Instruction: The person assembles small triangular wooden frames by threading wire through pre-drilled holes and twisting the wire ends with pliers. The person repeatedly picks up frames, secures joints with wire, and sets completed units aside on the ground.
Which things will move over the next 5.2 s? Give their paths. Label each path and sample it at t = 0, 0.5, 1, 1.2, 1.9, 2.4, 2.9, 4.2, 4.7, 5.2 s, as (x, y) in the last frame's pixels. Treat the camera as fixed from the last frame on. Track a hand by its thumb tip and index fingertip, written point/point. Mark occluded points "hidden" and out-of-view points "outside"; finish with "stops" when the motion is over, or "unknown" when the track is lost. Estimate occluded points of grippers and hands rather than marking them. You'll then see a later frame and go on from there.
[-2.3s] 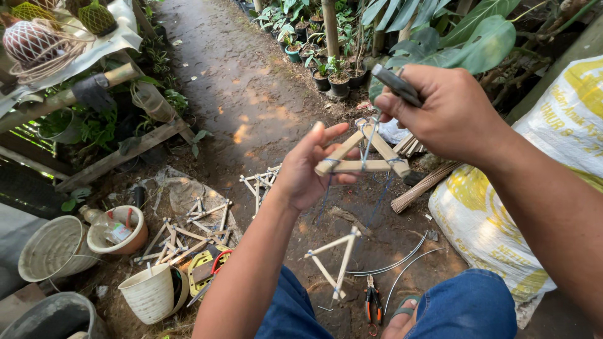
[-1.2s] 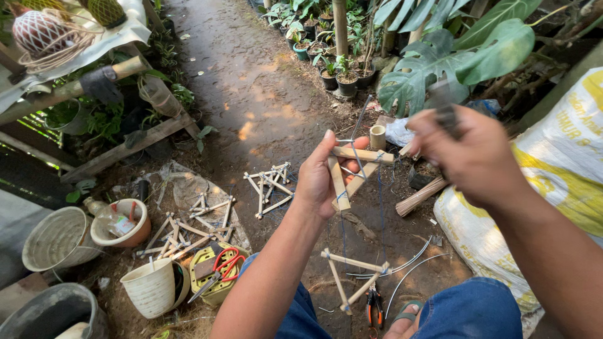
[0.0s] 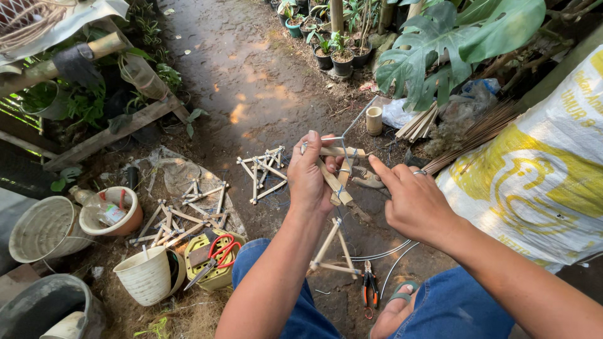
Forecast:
wooden triangle frame assembly with wire hanger: (337, 169) (338, 170) (334, 168) (334, 167) (328, 164) (360, 165) (390, 138) (408, 137) (414, 129) (424, 101)
dark gray metal pliers: (375, 181) (364, 180) (355, 179) (354, 179) (400, 124) (365, 75) (406, 30) outside outside outside
left hand: (307, 134)/(316, 136) (303, 136)/(314, 140) (298, 133)/(308, 138) (297, 133)/(307, 137) (288, 143)/(303, 145) (310, 126)/(338, 135) (341, 142)/(350, 119) (398, 86)/(411, 65) (397, 91)/(416, 80) (382, 74)/(394, 52)
right hand: (393, 199)/(373, 155) (378, 198)/(370, 156) (369, 204)/(371, 166) (368, 204)/(370, 171) (390, 137)/(390, 125) (358, 98)/(371, 100) (391, 58)/(417, 68) (436, 24)/(433, 19) (441, 20)/(439, 11) outside

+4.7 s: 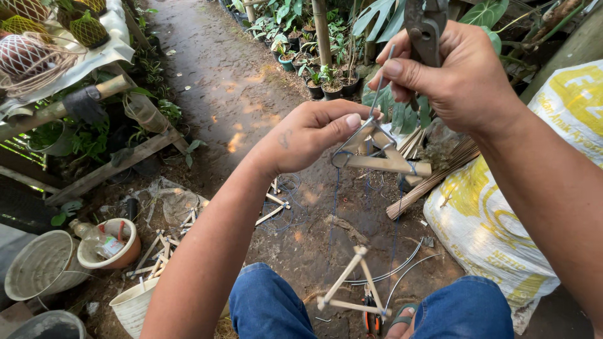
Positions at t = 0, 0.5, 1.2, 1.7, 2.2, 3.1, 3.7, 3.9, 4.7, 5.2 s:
wooden triangle frame assembly with wire hanger: (379, 153) (383, 129) (381, 113) (381, 126) (375, 129) (373, 144) (376, 149) (376, 149) (377, 123) (371, 146)
dark gray metal pliers: (426, 30) (430, 14) (420, 8) (425, 13) (412, 16) (436, 22) (430, 24) (428, 21) (479, 8) (416, 44)
left hand: (361, 121)/(379, 112) (349, 108)/(359, 90) (358, 93)/(365, 82) (355, 90)/(363, 81) (359, 99)/(363, 85) (353, 111)/(371, 94) (368, 109)/(382, 97) (370, 111)/(382, 104) (380, 60)/(375, 63) (371, 99)/(372, 100)
right hand: (389, 65)/(388, 58) (395, 40)/(394, 39) (395, 24)/(391, 27) (399, 29)/(397, 31) (389, 42)/(386, 46) (402, 57)/(396, 50) (394, 59)/(388, 56) (393, 59)/(387, 58) (439, 20)/(428, 18) (392, 73)/(386, 65)

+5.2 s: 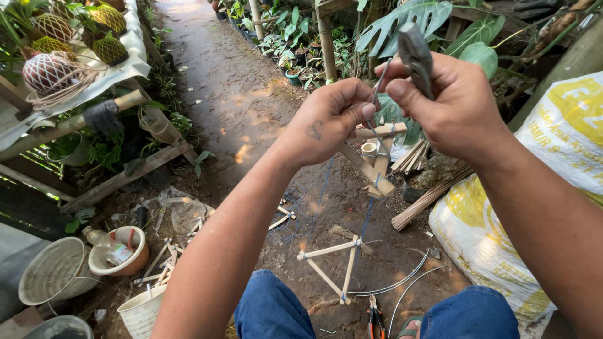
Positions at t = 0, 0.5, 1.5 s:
wooden triangle frame assembly with wire hanger: (374, 155) (385, 157) (363, 246)
dark gray metal pliers: (416, 58) (419, 53) (415, 182)
left hand: (373, 110)/(374, 111) (370, 171)/(360, 108) (327, 203)/(361, 208)
right hand: (393, 85)/(387, 77) (398, 71)/(411, 86) (383, 191)/(380, 188)

